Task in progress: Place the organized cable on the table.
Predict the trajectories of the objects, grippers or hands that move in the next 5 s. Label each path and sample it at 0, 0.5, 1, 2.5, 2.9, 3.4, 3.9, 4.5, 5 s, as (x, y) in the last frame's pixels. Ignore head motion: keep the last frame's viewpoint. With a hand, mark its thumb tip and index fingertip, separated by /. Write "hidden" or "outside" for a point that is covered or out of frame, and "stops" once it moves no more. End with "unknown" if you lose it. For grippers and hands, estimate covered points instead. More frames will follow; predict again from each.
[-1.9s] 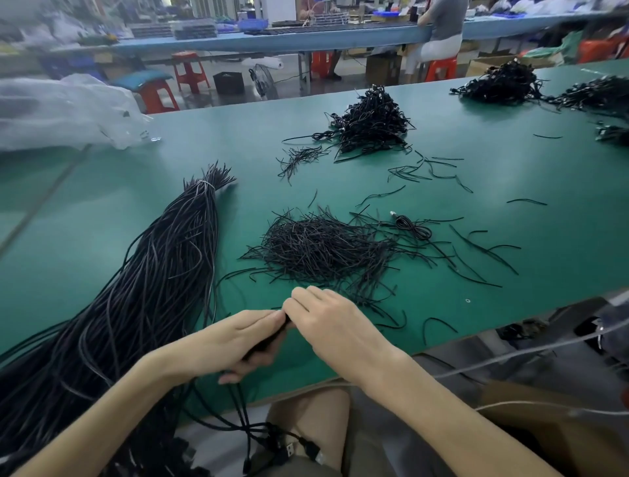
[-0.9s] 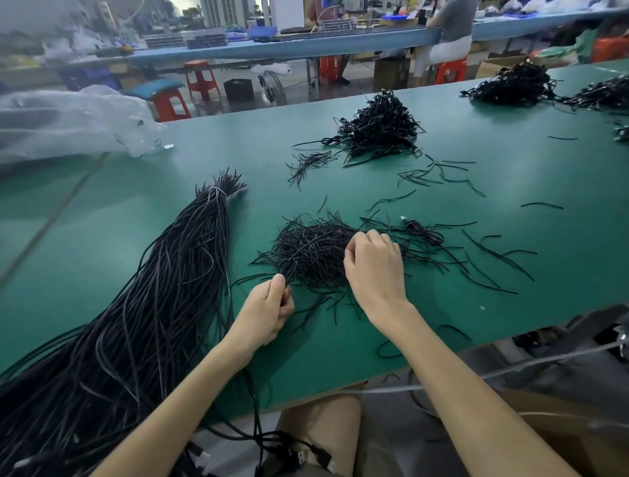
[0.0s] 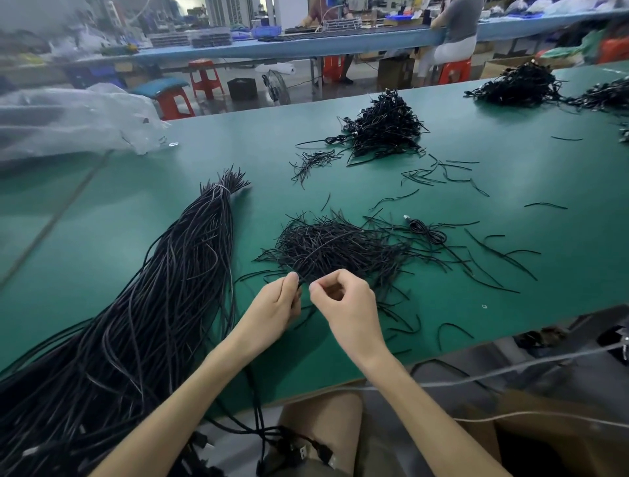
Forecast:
black USB cable: (300, 282) (308, 276) (321, 292) (314, 293) (315, 286) (306, 293) (314, 280) (297, 306) (320, 305)
black twist tie: (307, 285) (303, 294) (303, 305) (316, 296) (324, 276) (315, 286) (310, 285) hidden hidden
left hand: (295, 273)/(287, 303) (296, 273)/(286, 307) (306, 282)/(289, 316) (305, 281)/(311, 316) (308, 330)/(310, 271) (296, 277)/(299, 283) (296, 227)/(315, 269) (305, 284)/(314, 294) (307, 281)/(315, 312)
right hand: (313, 285)/(313, 291) (303, 300)/(312, 272) (302, 311)/(307, 287) (323, 296)/(326, 306) (330, 282)/(335, 292) (314, 296)/(323, 308) (311, 290)/(310, 302) (323, 293)/(320, 307) (330, 297)/(329, 307)

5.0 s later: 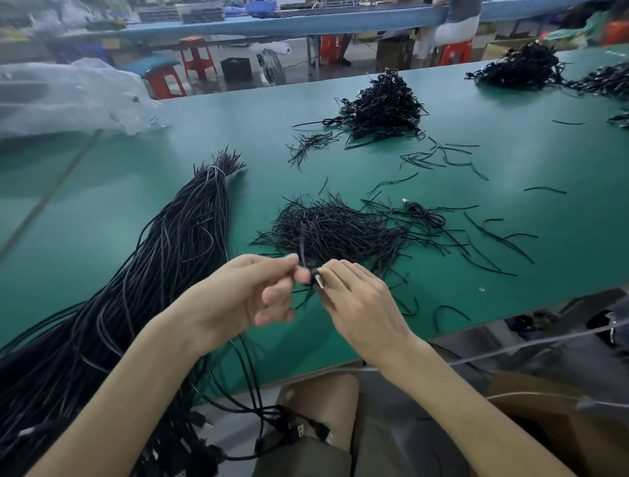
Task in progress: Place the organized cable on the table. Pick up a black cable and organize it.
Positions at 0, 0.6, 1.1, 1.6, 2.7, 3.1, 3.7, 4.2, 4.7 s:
black USB cable: (312, 276) (423, 200) (418, 203) stops
black USB cable: hidden hidden (254, 243) (246, 225) (294, 293) (297, 272) (292, 264) (296, 277) (243, 240)
left hand: (300, 258)/(308, 287) (223, 282)/(190, 274) (309, 307)/(307, 325) (200, 235)/(240, 218) (264, 195)/(276, 193) (214, 184)/(225, 182) (309, 262)/(342, 258) (320, 279)/(305, 335) (232, 199)/(283, 223)
right hand: (324, 275)/(323, 284) (407, 209)/(402, 213) (317, 310)/(275, 259) (381, 243)/(364, 256) (327, 340)/(325, 342) (355, 311)/(353, 338) (349, 228)/(342, 268) (320, 265)/(343, 304) (293, 295)/(303, 326)

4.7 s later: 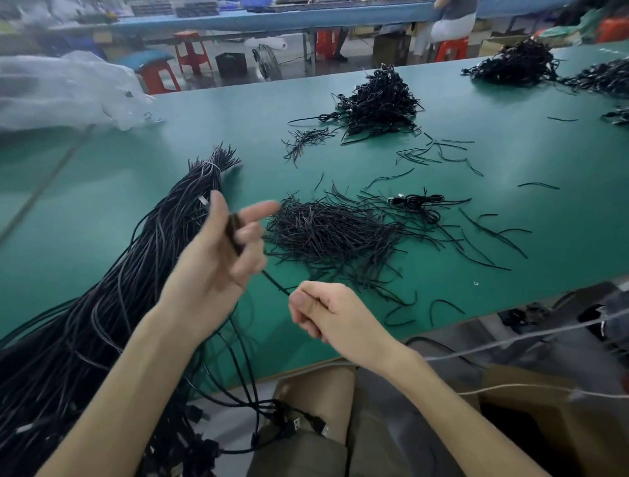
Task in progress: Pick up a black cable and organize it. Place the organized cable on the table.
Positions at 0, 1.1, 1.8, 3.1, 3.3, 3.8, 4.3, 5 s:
black USB cable: (239, 236) (257, 264) (277, 269) (291, 288) (292, 291) (266, 258) (275, 259) (288, 259)
black twist tie: hidden hidden hidden hidden hidden hidden (338, 236) (304, 257)
left hand: (227, 195)/(279, 219) (259, 228)/(270, 266) (280, 285)/(290, 279) (303, 285)/(283, 314) (305, 295)/(284, 315) (260, 262)/(249, 290) (269, 265)/(260, 285) (282, 258)/(273, 280)
right hand: (290, 291)/(300, 322) (274, 281)/(276, 254) (275, 305)/(273, 280) (316, 287)/(295, 285) (318, 285)/(299, 286) (339, 237)/(352, 217) (339, 233)/(343, 238) (310, 250)/(310, 261)

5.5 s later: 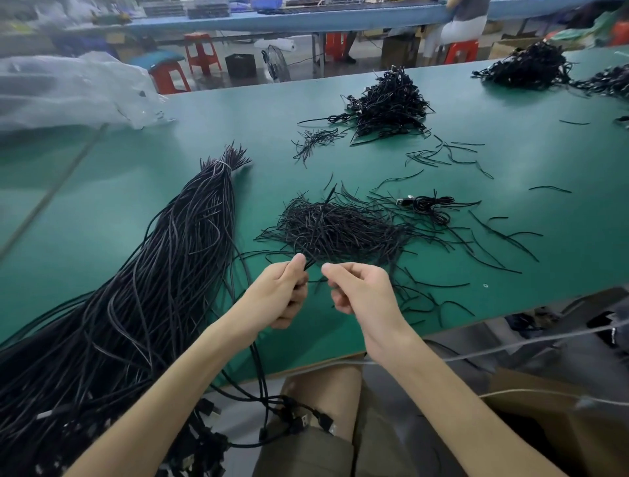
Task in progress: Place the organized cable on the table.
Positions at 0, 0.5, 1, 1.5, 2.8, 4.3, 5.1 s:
black USB cable: (309, 261) (313, 261) (323, 273) (323, 271) (315, 270) (320, 263) (317, 268)
black twist tie: (316, 280) (313, 280) (304, 291) (335, 296) (323, 275) (329, 263) (324, 265)
left hand: (302, 253)/(290, 280) (308, 253)/(292, 285) (321, 269)/(302, 302) (307, 264)/(295, 288) (312, 253)/(313, 297) (316, 264)/(332, 254) (299, 267)/(312, 252)
right hand: (324, 268)/(330, 282) (315, 282)/(316, 284) (301, 295)/(299, 273) (315, 285)/(304, 281) (324, 275)/(335, 291) (330, 268)/(333, 279) (331, 261)/(337, 275)

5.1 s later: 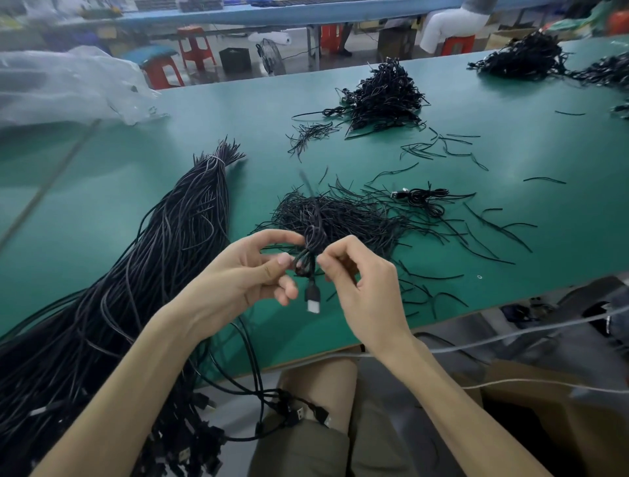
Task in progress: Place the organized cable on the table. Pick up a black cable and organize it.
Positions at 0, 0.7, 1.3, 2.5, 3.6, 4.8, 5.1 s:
black USB cable: (309, 262) (319, 269) (351, 222) (390, 196) stops
black USB cable: hidden hidden hidden (294, 269) (306, 270) (260, 249) (298, 300)
left hand: (291, 261)/(305, 246) (315, 262)/(304, 265) (284, 227)/(281, 279) (282, 268)/(268, 296) (209, 203)/(225, 212) (240, 194)/(298, 229) (317, 309)/(287, 355)
right hand: (323, 255)/(330, 269) (321, 269)/(321, 280) (362, 222)/(359, 236) (316, 259)/(306, 270) (390, 300)/(374, 295) (301, 307)/(304, 339) (311, 268)/(343, 300)

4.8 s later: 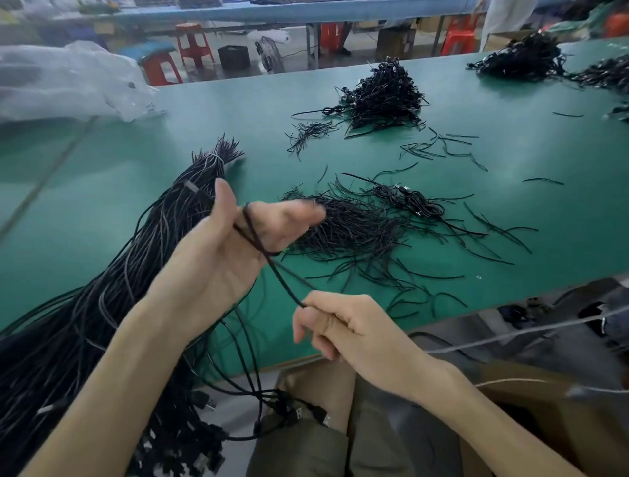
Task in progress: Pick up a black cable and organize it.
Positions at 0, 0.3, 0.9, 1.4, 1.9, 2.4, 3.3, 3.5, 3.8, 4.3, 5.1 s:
black USB cable: (261, 248) (298, 299) (264, 263) (256, 252) (254, 273) (285, 261) (278, 263) (285, 263) (312, 260) (302, 276) (301, 290)
left hand: (241, 191)/(300, 228) (318, 308)/(288, 355) (294, 254)/(260, 335) (248, 217)/(300, 238) (265, 226)/(254, 278) (305, 263)/(324, 280) (294, 279)/(328, 279) (300, 275)/(336, 278) (298, 272)/(321, 271) (300, 284)/(297, 278) (307, 297)/(283, 312)
right hand: (302, 306)/(304, 339) (312, 267)/(344, 300) (286, 285)/(328, 305) (282, 276)/(293, 310) (277, 307)/(280, 284) (288, 294)/(286, 264) (273, 289)/(276, 262) (278, 289)/(286, 259) (297, 280)/(306, 253) (313, 290)/(303, 263) (334, 307)/(310, 297)

